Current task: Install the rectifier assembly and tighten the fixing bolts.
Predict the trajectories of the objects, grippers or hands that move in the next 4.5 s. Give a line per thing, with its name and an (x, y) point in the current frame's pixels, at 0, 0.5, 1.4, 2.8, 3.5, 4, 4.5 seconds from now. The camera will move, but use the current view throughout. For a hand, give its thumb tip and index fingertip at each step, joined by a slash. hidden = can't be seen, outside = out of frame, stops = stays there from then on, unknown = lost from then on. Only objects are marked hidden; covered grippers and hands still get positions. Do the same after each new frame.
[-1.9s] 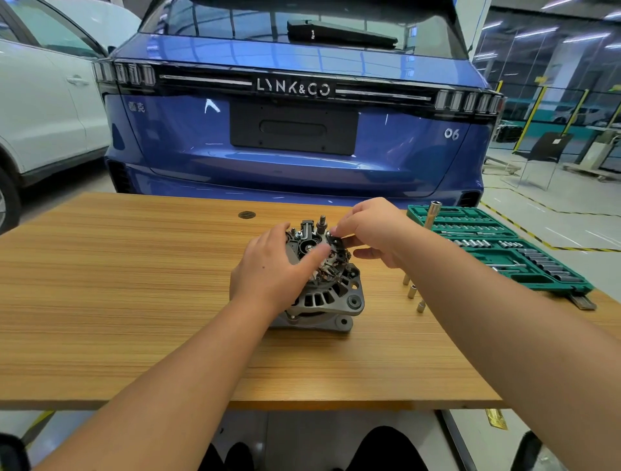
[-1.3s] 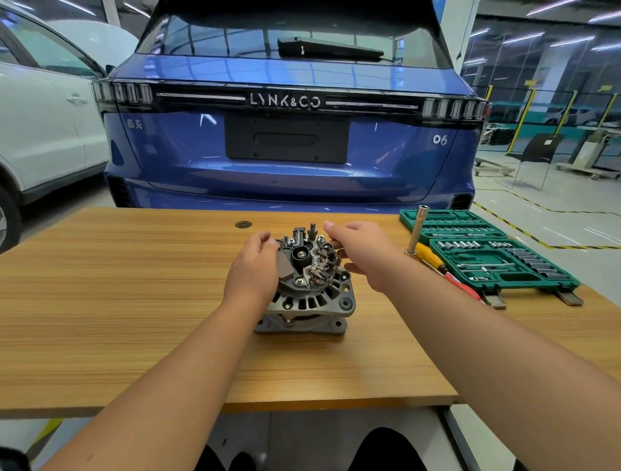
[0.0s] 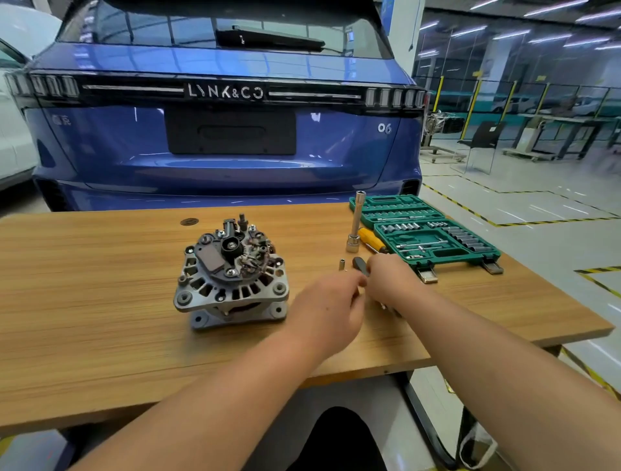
black-handled socket driver: (363, 268) (361, 269) (373, 257) (328, 236) (328, 276) (317, 271) (302, 283)
green-handled ratchet wrench: hidden hidden hidden (381, 281) (390, 286) (392, 285) (355, 261)
small steel socket: (351, 287) (353, 286) (345, 290) (312, 288) hidden hidden hidden
left hand: (360, 289)/(365, 280) (355, 285)/(345, 276) (339, 285)/(341, 284) (311, 283)/(315, 290) (344, 284)/(340, 305) (328, 277)/(325, 305) (308, 288)/(322, 321)
right hand: (369, 277)/(372, 279) (366, 279)/(366, 273) (364, 241)/(359, 245) (340, 206)/(317, 242) (369, 276)/(378, 275) (373, 271)/(376, 255) (324, 249)/(311, 216)

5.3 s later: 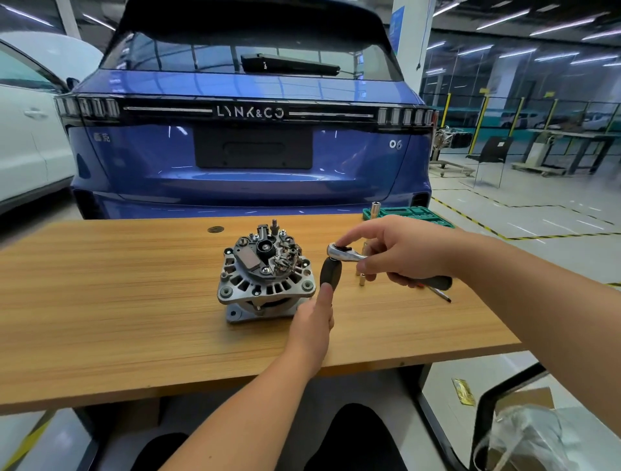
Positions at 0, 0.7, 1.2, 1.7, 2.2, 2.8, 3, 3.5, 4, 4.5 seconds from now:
black-handled socket driver: (329, 280) (322, 281) (317, 278) (288, 252) (258, 221) (263, 226) (263, 229) (267, 229) (270, 232) (278, 225)
green-handled ratchet wrench: (386, 266) (375, 264) (360, 254) (353, 229) (292, 208) (304, 226) (299, 230) (304, 234) (304, 238) (227, 185)
left hand: (328, 280)/(332, 318) (309, 275)/(324, 310) (306, 272)/(317, 314) (282, 242)/(299, 286) (229, 261)/(238, 246) (239, 277)/(232, 249) (241, 277)/(232, 249) (243, 278)/(233, 249) (245, 278)/(235, 250) (284, 251)/(288, 258)
right hand: (354, 263)/(332, 243) (349, 265)/(321, 250) (340, 252)/(316, 238) (288, 211)/(274, 200) (244, 163)/(240, 172) (262, 170)/(259, 180) (257, 178)/(255, 187) (264, 177)/(261, 186) (276, 174)/(271, 192) (243, 177)/(288, 184)

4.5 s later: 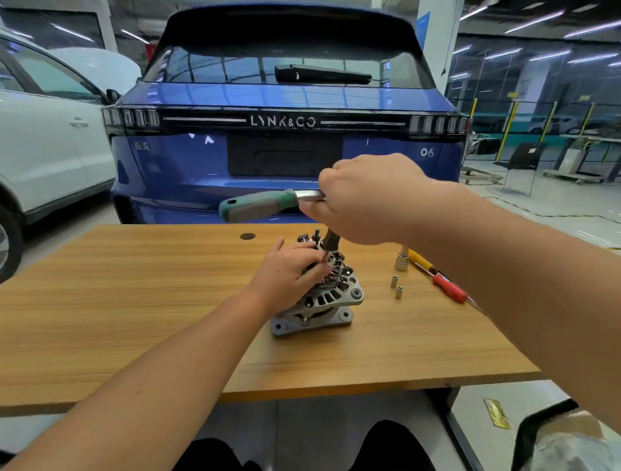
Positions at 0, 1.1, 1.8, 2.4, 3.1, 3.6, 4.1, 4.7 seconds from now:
silver alternator: (316, 289) (329, 287) (332, 281) (330, 274) (325, 275) (325, 273) (329, 271) (337, 270)
black-handled socket driver: (332, 239) hidden (352, 214) (354, 216) (363, 216) (356, 219) (359, 201) (371, 198)
green-handled ratchet wrench: (286, 199) (322, 226) (384, 163) (369, 205) (358, 198) (325, 179) (419, 172) (438, 184)
left hand: (328, 263)/(331, 269) (334, 255)/(338, 261) (336, 252)/(341, 257) (342, 241)/(339, 242) (349, 246)/(339, 252) (351, 242)/(342, 256) (351, 239)/(340, 254) (358, 236)/(347, 248)
right hand: (300, 191)/(342, 198) (338, 199)/(329, 174) (357, 162)/(352, 166) (361, 184)/(356, 162) (349, 183)/(358, 200) (343, 168)/(361, 185) (368, 153)/(350, 160) (393, 154)/(376, 158)

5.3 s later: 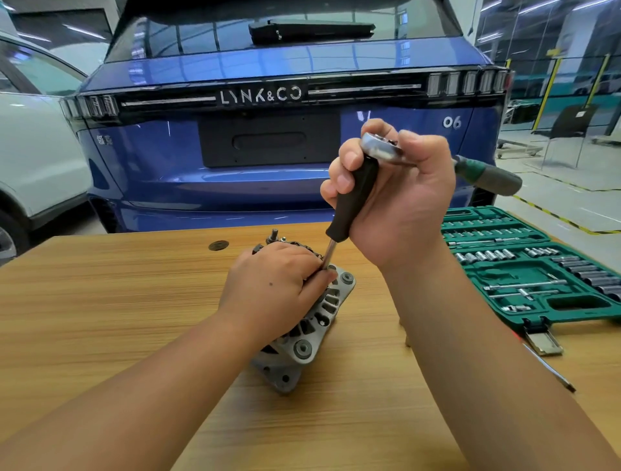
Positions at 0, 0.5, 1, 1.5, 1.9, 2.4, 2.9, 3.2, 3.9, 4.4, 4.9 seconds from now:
black-handled socket driver: (347, 207) (348, 206) (358, 210) (334, 207) (356, 213) (353, 215) (366, 212) (348, 208) (334, 206) (367, 216) (323, 206)
green-handled ratchet wrench: (458, 166) (449, 160) (451, 157) (439, 182) (447, 197) (319, 182) (317, 109) (404, 132) (400, 182) (335, 100) (418, 129)
left hand: (333, 264)/(316, 284) (334, 263)/(318, 281) (337, 263)/(324, 277) (332, 261)/(321, 280) (336, 265)/(328, 276) (336, 261)/(327, 277) (336, 266)/(331, 274) (334, 263)/(326, 278) (333, 264)/(316, 286) (338, 269)/(331, 273) (332, 261)/(318, 282)
right hand: (388, 137)/(363, 137) (377, 128)/(375, 143) (403, 143)/(391, 156) (339, 174)/(329, 145) (368, 213)/(370, 163) (351, 154)/(334, 158) (355, 129)/(350, 137) (365, 138)/(372, 116) (349, 192)/(312, 156) (354, 129)/(354, 145) (335, 155)/(331, 129)

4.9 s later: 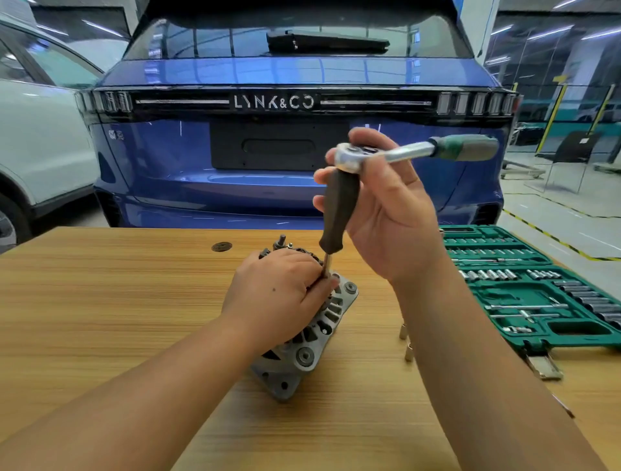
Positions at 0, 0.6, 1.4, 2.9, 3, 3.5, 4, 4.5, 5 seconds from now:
silver alternator: (304, 329) (303, 329) (304, 329) (304, 330) (304, 330) (301, 330) (291, 331) (282, 332) (283, 332)
black-handled socket driver: (337, 216) (363, 222) (377, 225) (362, 233) (361, 228) (377, 223) (328, 228) (309, 252) (342, 238)
green-handled ratchet wrench: (436, 148) (474, 217) (341, 127) (458, 278) (405, 238) (358, 118) (451, 237) (293, 219) (317, 115)
left hand: (339, 270)/(322, 290) (343, 274)/(333, 286) (347, 276)/(335, 283) (343, 277)/(330, 294) (338, 269)/(329, 288) (342, 276)/(335, 281) (334, 281)/(325, 294) (326, 290)/(319, 299) (331, 289)/(325, 295)
right hand: (352, 167)/(350, 142) (374, 215)/(350, 188) (359, 178)/(353, 171) (411, 204)/(370, 162) (394, 182)/(359, 145) (381, 147)/(378, 143) (368, 168)/(350, 153) (281, 199)/(304, 165) (309, 146)/(307, 202)

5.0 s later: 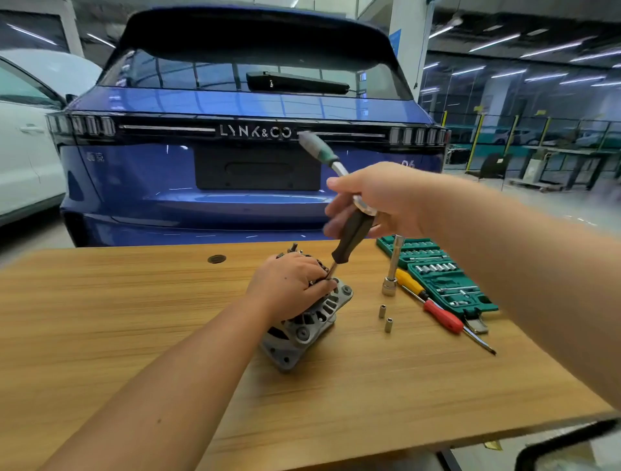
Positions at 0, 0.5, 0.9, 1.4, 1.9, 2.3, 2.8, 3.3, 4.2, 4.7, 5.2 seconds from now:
black-handled socket driver: (350, 238) (343, 237) (338, 242) (348, 238) (351, 239) (338, 245) (345, 248) (339, 237) (351, 248) (354, 239) (345, 244)
green-handled ratchet wrench: (333, 162) (422, 209) (376, 245) (314, 166) (426, 215) (370, 241) (305, 195) (403, 192) (315, 191) (397, 189) (391, 248)
right hand: (328, 180)/(326, 216) (369, 194)/(367, 185) (347, 216)/(339, 206) (316, 183)/(324, 210) (383, 181)/(387, 195) (346, 207)/(339, 198) (305, 205)/(332, 226) (352, 185)/(358, 186) (314, 208)/(363, 219) (371, 182)/(367, 183) (353, 207)/(345, 199)

